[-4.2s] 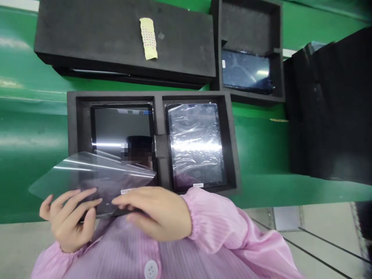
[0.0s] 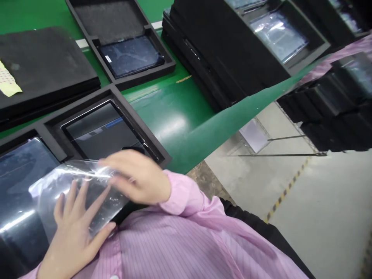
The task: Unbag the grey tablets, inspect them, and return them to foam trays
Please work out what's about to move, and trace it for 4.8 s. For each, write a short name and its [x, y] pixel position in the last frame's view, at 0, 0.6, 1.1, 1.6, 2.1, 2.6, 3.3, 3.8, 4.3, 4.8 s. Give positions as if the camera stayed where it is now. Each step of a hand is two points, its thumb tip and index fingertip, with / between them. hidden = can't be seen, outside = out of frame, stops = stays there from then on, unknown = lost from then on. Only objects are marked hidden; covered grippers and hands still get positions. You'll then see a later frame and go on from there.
grey tablet: [105, 139] [112, 149] [118, 156] [64, 191] [58, 186] [68, 176] [73, 179] [74, 177] [76, 176] [78, 173]
clear protective film: [81, 198] [111, 148] [116, 155] [46, 206] [43, 196] [66, 177] [79, 174] [76, 176] [74, 177] [77, 174]
left hand: [105, 216]/[106, 186] [106, 160]/[84, 143] [85, 154]/[95, 148] outside outside [24, 89]/[1, 100] [28, 103]/[19, 97] [32, 99]/[12, 105] [42, 99]/[11, 106] [46, 101]/[15, 106]
right hand: [109, 179]/[99, 167] [144, 144]/[148, 156] [133, 165]/[136, 159] [87, 228]/[79, 217] [89, 224]/[80, 219] [111, 202]/[100, 208] [123, 205]/[126, 213] [121, 204]/[128, 214] [117, 208]/[125, 212] [119, 202]/[123, 212]

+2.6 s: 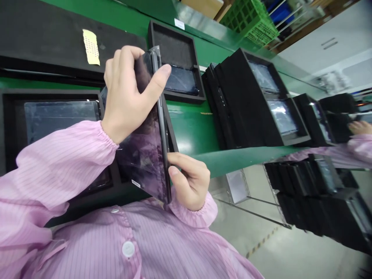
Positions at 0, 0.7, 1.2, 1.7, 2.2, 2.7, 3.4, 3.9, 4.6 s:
grey tablet: [144, 136] [154, 139] [156, 138] [154, 139] [154, 138] [152, 138] stops
clear protective film: [144, 136] [154, 138] [154, 138] [153, 138] stops
left hand: [164, 73]/[145, 71] [185, 85]/[160, 75] [181, 83]/[156, 78] [177, 84]/[152, 78] [174, 86]/[151, 78] [173, 85]/[155, 76] [185, 88]/[154, 74] [187, 87]/[155, 74] [184, 89]/[156, 73]
right hand: [169, 166]/[158, 167] [173, 172]/[173, 179] [172, 171]/[175, 180] [171, 172]/[172, 178] [173, 168]/[170, 178] [173, 166]/[171, 178] [177, 168]/[172, 177] [175, 167]/[172, 177] [173, 169]/[172, 177]

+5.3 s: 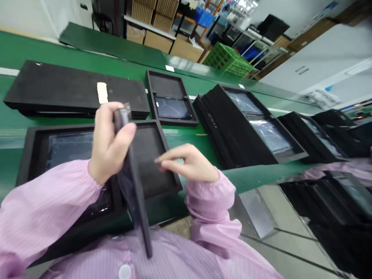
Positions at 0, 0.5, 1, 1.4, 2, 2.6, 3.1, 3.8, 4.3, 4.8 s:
grey tablet: [132, 182] [79, 199] [65, 192] [59, 194] [61, 194] [59, 192] [59, 193] [58, 195] [62, 196] [99, 198]
yellow sticker sheet: [102, 93] [102, 94] [100, 97] [100, 97] [96, 99] [92, 106] [91, 105] [92, 106] [92, 105] [90, 110]
left hand: [136, 123]/[126, 118] [10, 174]/[42, 156] [13, 168]/[41, 155] [14, 167]/[41, 155] [14, 169]/[45, 154] [14, 168]/[44, 154] [18, 167]/[42, 154] [16, 166]/[44, 156] [18, 167]/[45, 155] [59, 140]/[71, 137]
right hand: [159, 161]/[155, 163] [107, 98]/[107, 95] [105, 103]/[103, 96] [103, 104]/[105, 102] [102, 109]/[102, 105] [106, 114]/[103, 110] [105, 113]/[104, 113] [107, 115]/[104, 113] [106, 113]/[104, 113] [104, 105]/[104, 105]

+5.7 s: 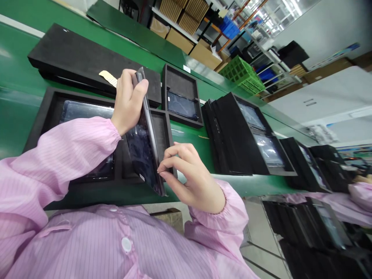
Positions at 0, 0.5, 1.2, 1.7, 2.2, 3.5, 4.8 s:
grey tablet: [144, 143] [144, 141] [146, 141] [148, 141] [148, 140] [150, 142] [198, 130]
black foam tray lid: [94, 64] [94, 64] [94, 64] [94, 64] [94, 64] [94, 64] [105, 65]
left hand: [132, 80]/[134, 92] [149, 83]/[142, 86] [157, 83]/[143, 90] [165, 86]/[148, 89] [167, 86]/[149, 90] [162, 85]/[148, 89] [112, 87]/[120, 74]
right hand: [164, 169]/[161, 173] [163, 162]/[160, 166] [168, 162]/[165, 167] [177, 164]/[169, 170] [174, 164]/[169, 167] [169, 164]/[169, 168] [207, 141]/[206, 142]

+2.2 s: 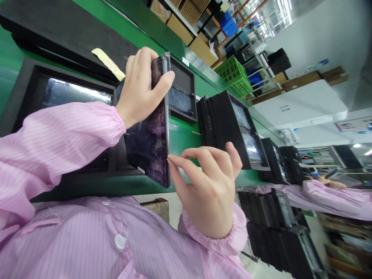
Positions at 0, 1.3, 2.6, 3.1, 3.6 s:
grey tablet: [149, 132] [151, 134] [196, 125] [152, 68] hidden
clear protective film: hidden hidden [197, 123] [152, 68] hidden
black foam tray lid: [74, 36] [74, 36] [100, 39] [108, 6] [110, 35]
left hand: [177, 71]/[155, 75] [173, 69]/[154, 73] [107, 69]/[116, 55] [102, 30]/[106, 6] [110, 62]/[116, 49]
right hand: [176, 158]/[172, 161] [172, 157]/[172, 162] [204, 136]/[202, 137] [163, 74]/[159, 77] unknown

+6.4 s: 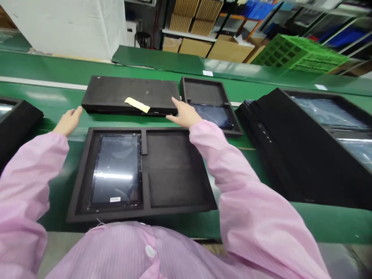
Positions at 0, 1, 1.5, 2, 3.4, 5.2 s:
grey tablet: [213, 116] [207, 116] hidden hidden [171, 166] [168, 162]
clear protective film: [117, 169] [117, 169] [117, 169] [117, 169] [114, 166] [126, 214]
left hand: [83, 108]/[77, 112] [100, 182]/[84, 167] unknown
right hand: [167, 117]/[171, 99] [210, 123]/[216, 121] unknown

